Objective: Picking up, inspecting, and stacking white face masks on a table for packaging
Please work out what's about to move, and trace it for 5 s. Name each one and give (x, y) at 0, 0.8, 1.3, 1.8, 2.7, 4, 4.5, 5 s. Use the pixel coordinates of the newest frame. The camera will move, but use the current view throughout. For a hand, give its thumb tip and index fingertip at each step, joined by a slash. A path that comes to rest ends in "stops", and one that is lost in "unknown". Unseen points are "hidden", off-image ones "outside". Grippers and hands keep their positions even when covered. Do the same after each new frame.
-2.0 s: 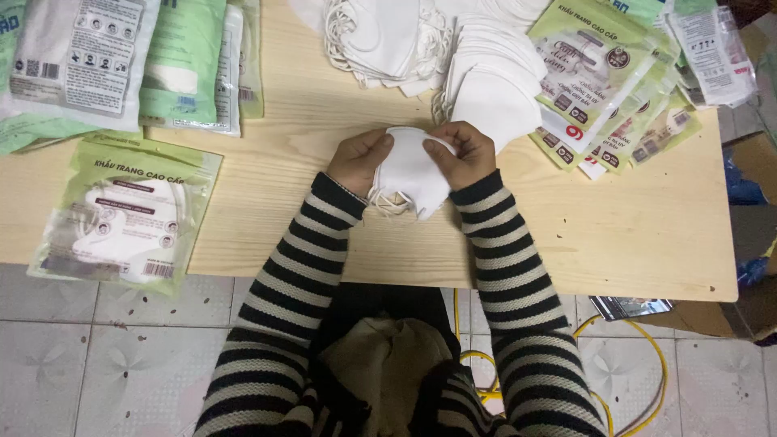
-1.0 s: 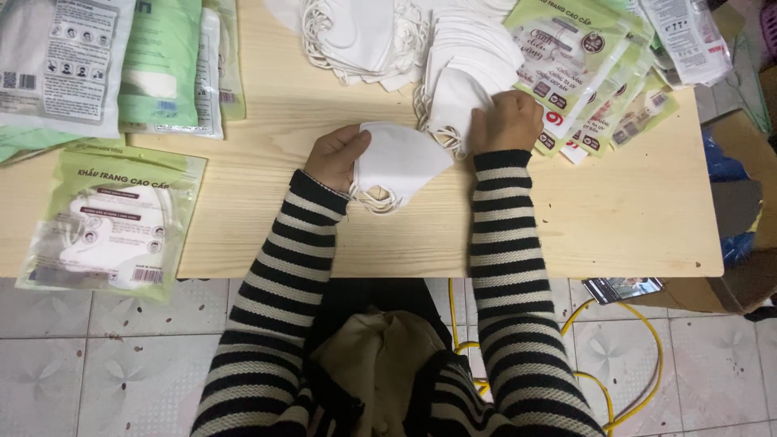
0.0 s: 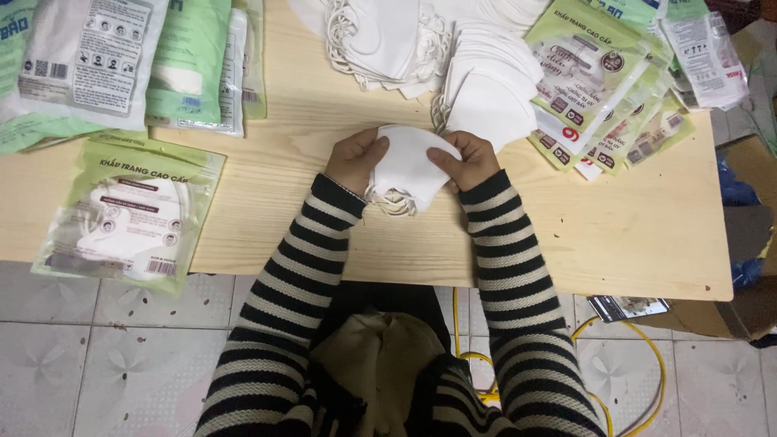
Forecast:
white face mask: (490, 109) (490, 109) (479, 113) (432, 151) (411, 160) hidden hidden hidden
white face mask: hidden hidden hidden (486, 102) (486, 111) (411, 160) stops
left hand: (388, 137)/(394, 129) (386, 137)/(392, 131) (385, 137)/(391, 130) (379, 131)/(384, 124) (383, 135)/(384, 117) (384, 134)/(391, 136) (387, 135)/(391, 140) (382, 134)/(388, 144)
right hand: (427, 151)/(436, 152) (493, 129)/(528, 95) (508, 111)/(518, 114) (449, 130)/(459, 127) (495, 131)/(533, 107) (455, 123)/(465, 122) (499, 134)/(527, 114) (522, 116)/(527, 116)

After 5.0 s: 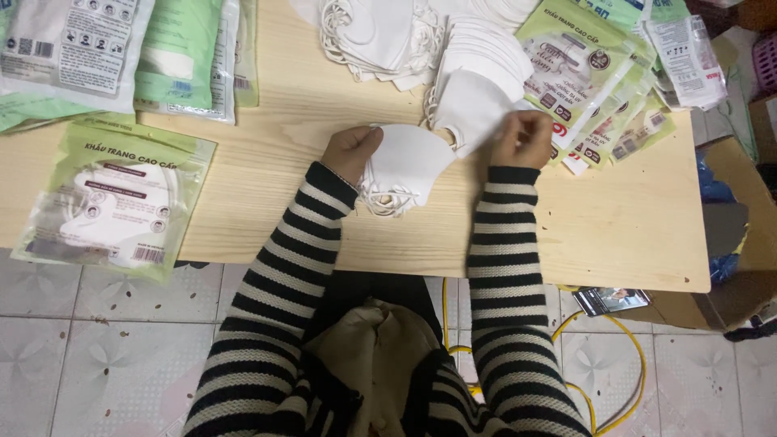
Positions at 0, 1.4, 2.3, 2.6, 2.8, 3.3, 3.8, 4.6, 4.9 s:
white face mask: (474, 109) (410, 157) hidden hidden hidden hidden hidden hidden hidden
white face mask: hidden (470, 110) (421, 149) (412, 152) (414, 154) (406, 147) hidden hidden hidden
white face mask: hidden hidden (475, 106) (475, 106) (475, 106) (498, 113) (403, 148) (411, 145) (410, 146)
left hand: (377, 130)/(382, 140) (379, 131)/(383, 144) (379, 123)/(383, 147) (382, 130)/(379, 147) (382, 133)/(383, 133) (380, 138)/(388, 121) (382, 121)/(383, 136) (381, 128)/(384, 131) (384, 125)/(380, 112)
right hand: (514, 116)/(520, 116) (485, 132)/(506, 122) (436, 137)/(451, 137) (489, 116)/(501, 116) (488, 132)/(531, 107) (532, 106)/(540, 105) (436, 120)/(442, 117) (501, 93)/(509, 89) (501, 97)/(501, 97)

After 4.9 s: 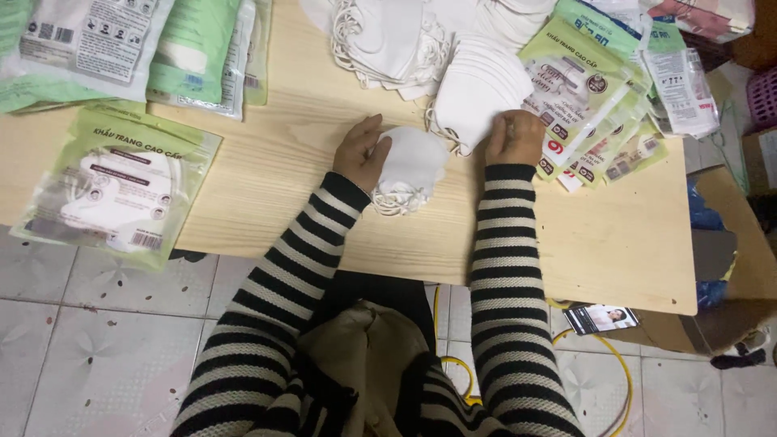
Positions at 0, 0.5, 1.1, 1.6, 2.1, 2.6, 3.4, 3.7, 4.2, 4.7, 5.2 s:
white face mask: (466, 109) (473, 114) (423, 154) (416, 151) (417, 162) hidden hidden hidden hidden hidden hidden
white face mask: hidden hidden (470, 106) (470, 106) (470, 106) (448, 143) (419, 162) (419, 162) (418, 163) hidden hidden
white face mask: hidden hidden hidden hidden hidden hidden (471, 103) (471, 106) (489, 96) (432, 161) (424, 164)
left hand: (387, 137)/(385, 125) (376, 137)/(382, 132) (382, 137)/(391, 131) (376, 138)/(383, 131) (384, 141)/(390, 136) (383, 138)/(384, 129) (392, 140)/(398, 138) (391, 139)/(398, 140) (389, 138)/(395, 149) (387, 140)/(396, 140) (394, 139)/(397, 157)
right hand: (502, 117)/(501, 118) (500, 119)/(510, 118) (439, 154)/(451, 142) (471, 125)/(479, 123) (472, 131)/(507, 101) (479, 138)/(488, 132) (483, 116)/(509, 85) (482, 119)/(509, 90) (516, 98)/(524, 98) (449, 148)/(461, 140) (482, 114)/(493, 104)

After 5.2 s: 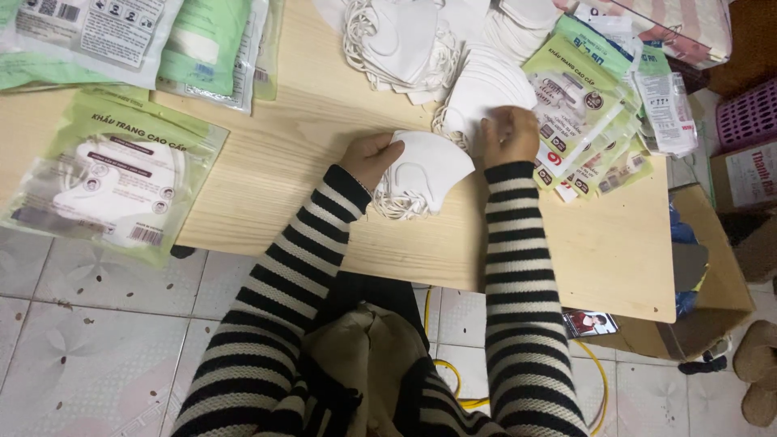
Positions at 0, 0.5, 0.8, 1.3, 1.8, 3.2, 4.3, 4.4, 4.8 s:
white face mask: (476, 106) (474, 114) (494, 113) (429, 166) (429, 166) hidden hidden hidden hidden
white face mask: hidden hidden hidden (480, 102) (480, 102) (430, 163) (427, 165) (428, 166) hidden
white face mask: hidden hidden hidden hidden hidden (482, 100) (473, 105) (481, 100) (451, 159)
right hand: (484, 121)/(496, 112) (500, 109)/(507, 109) (525, 106)/(535, 106) (450, 151)/(460, 145) (484, 120)/(512, 91) (443, 161)/(454, 146) (494, 107)/(508, 92) (509, 96)/(510, 95) (477, 141)/(485, 136)

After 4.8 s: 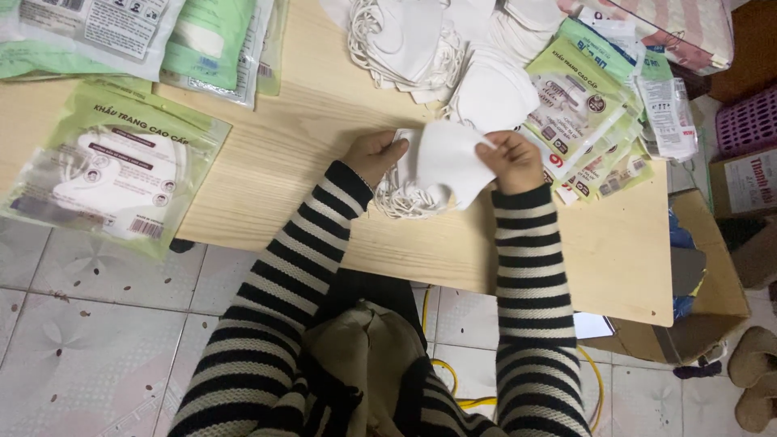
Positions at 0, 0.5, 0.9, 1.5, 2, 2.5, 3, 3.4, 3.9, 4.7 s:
stack of white face masks: (410, 182) (419, 177) (424, 175) (426, 174) (425, 177) (426, 177) (426, 176) (426, 175) (422, 184) (426, 178)
white face mask: (454, 160) (430, 170) (434, 169) (436, 168) hidden hidden hidden hidden hidden hidden
white face mask: (490, 97) (490, 97) (490, 97) (494, 101) (441, 167) (437, 170) (436, 170) (436, 169) hidden hidden
white face mask: hidden hidden hidden hidden (484, 99) (484, 99) (484, 99) (490, 96) (442, 162) (435, 171)
left hand: (401, 142)/(401, 155) (414, 146)/(420, 144) (412, 148)/(417, 147) (408, 148)/(409, 142) (402, 135)/(409, 146) (408, 150)/(412, 139) (409, 151)/(412, 133) (402, 153)/(406, 134) (406, 139)/(415, 131) (410, 148)/(406, 153)
right hand: (480, 143)/(488, 137) (452, 150)/(458, 150) (488, 118)/(523, 85) (527, 101)/(530, 95) (470, 144)/(468, 137) (486, 113)/(513, 88) (482, 123)/(518, 87) (494, 109)/(510, 105) (456, 166)/(469, 139) (485, 122)/(521, 93)

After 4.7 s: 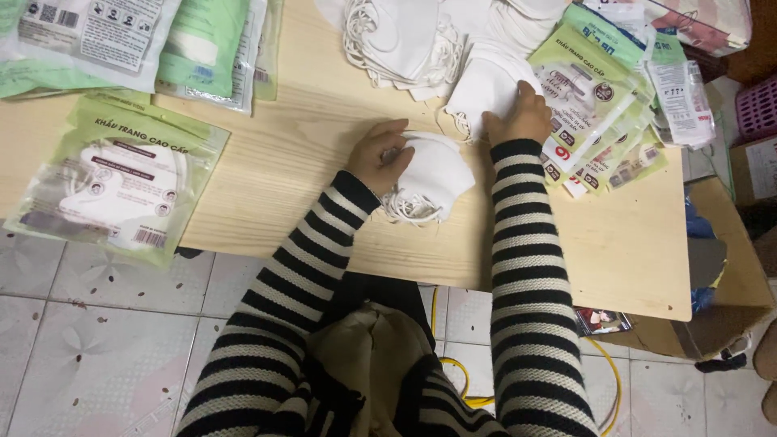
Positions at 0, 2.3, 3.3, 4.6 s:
stack of white face masks: (426, 176) (400, 159) (412, 168) (398, 169)
white face mask: hidden (482, 120) (419, 160) hidden
white face mask: hidden hidden (497, 111) (427, 153)
left hand: (409, 147)/(405, 151) (381, 132)/(380, 137) (389, 132)/(397, 126) (393, 137)/(400, 130)

